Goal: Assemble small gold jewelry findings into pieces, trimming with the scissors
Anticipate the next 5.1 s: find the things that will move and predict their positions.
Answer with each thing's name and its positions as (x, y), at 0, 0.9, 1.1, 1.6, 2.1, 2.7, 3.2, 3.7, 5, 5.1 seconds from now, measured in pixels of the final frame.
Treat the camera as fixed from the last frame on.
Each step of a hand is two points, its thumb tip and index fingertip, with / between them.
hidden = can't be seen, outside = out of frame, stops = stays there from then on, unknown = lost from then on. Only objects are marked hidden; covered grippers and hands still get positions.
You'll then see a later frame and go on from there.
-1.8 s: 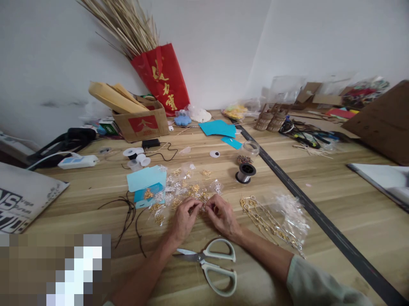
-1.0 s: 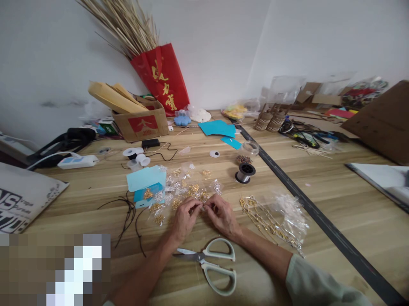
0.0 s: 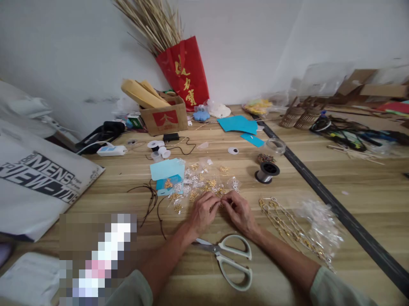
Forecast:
left hand: (220, 202)/(222, 205) (220, 200)/(221, 206) (218, 197)/(218, 204) (220, 200)/(219, 206) (219, 199)/(219, 205) (212, 192)/(212, 197) (212, 197)/(214, 198) (213, 197)/(215, 197) (214, 199)/(216, 197) (215, 199)/(218, 194)
right hand: (224, 201)/(222, 203) (224, 202)/(222, 205) (222, 206)/(223, 209) (223, 205)/(221, 203) (224, 204)/(222, 206) (228, 196)/(226, 196) (229, 194)/(228, 196) (228, 194)/(226, 194) (224, 200)/(223, 200) (224, 200)/(224, 202)

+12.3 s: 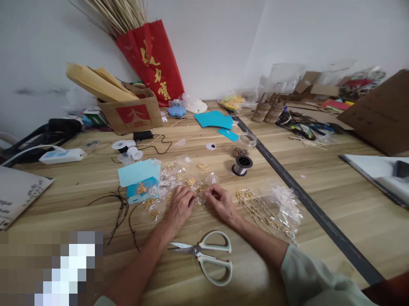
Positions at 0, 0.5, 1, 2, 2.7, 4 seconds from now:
left hand: (196, 197)/(197, 201) (193, 197)/(196, 199) (190, 195)/(193, 196) (189, 193)/(191, 192) stops

